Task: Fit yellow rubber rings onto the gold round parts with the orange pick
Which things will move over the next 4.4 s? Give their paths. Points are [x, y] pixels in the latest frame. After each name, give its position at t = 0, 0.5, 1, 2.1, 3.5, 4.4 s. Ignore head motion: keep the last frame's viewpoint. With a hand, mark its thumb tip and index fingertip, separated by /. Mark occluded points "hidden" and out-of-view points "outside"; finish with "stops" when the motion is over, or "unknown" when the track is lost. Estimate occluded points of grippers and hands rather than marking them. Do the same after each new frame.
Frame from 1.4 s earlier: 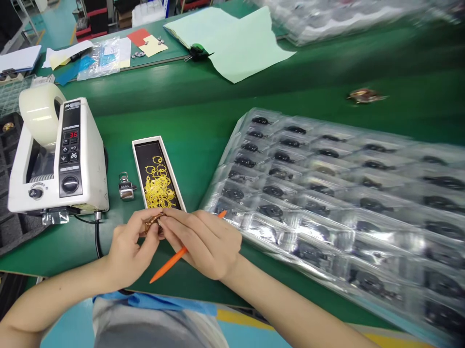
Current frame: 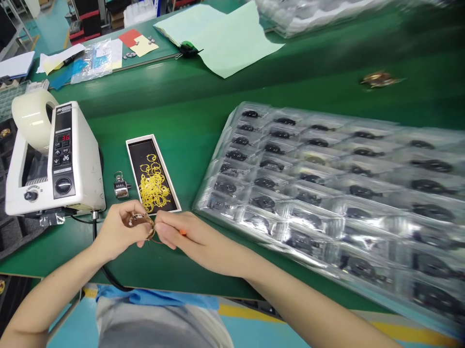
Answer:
gold round watch case: [142, 226] [145, 216] [150, 214] [150, 219] stops
orange pick: [182, 232] [185, 216] [184, 217] [193, 219] [182, 210] [183, 212]
piece of clear tape: [52, 219] [52, 219] [52, 219] hidden [148, 230] [148, 223]
left hand: [152, 231]/[144, 229] [160, 217]/[147, 223] [141, 212]/[157, 204] [66, 215]/[71, 236] [147, 216]/[139, 230] [157, 228]/[164, 224]
right hand: [155, 226]/[175, 242] [153, 212]/[174, 242] [156, 210]/[163, 223] [161, 218]/[170, 227] [165, 223]/[166, 227] [165, 224]/[166, 228]

